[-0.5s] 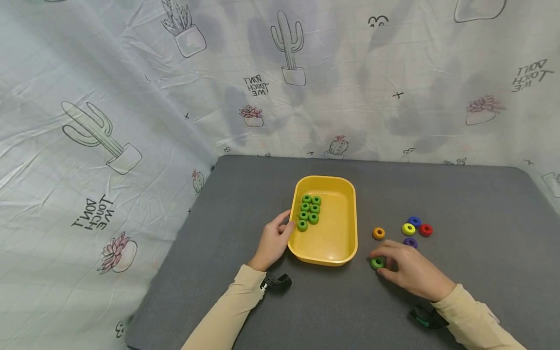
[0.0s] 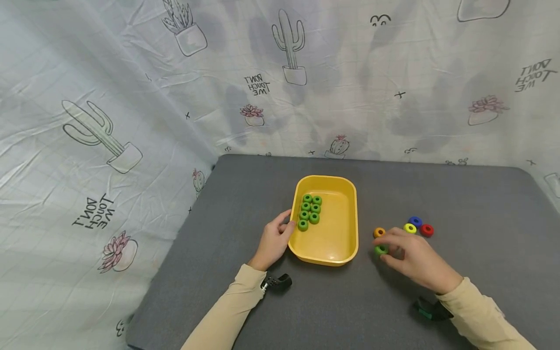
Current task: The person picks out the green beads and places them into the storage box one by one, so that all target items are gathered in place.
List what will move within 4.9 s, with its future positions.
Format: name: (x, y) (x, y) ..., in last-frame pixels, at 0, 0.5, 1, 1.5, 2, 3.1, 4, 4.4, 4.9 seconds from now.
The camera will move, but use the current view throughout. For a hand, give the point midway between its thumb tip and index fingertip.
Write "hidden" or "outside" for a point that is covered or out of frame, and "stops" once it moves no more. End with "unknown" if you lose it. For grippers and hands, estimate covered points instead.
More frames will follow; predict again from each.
green ring bead: (381, 251) (368, 232) (345, 222) (328, 214) (316, 209) (312, 223) stops
right hand: (375, 255) (366, 236) (343, 225) (324, 218) (312, 212) (308, 227) (307, 227) (310, 211) (333, 200)

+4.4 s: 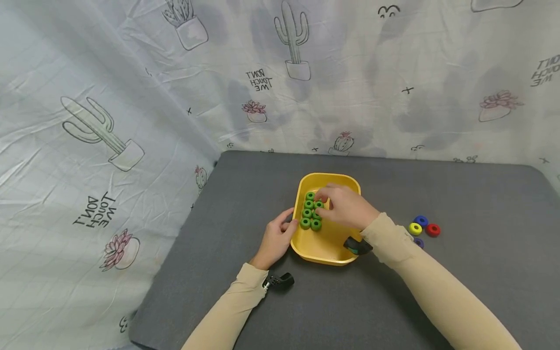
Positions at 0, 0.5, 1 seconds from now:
right hand: (314, 209) (337, 199) (379, 194)

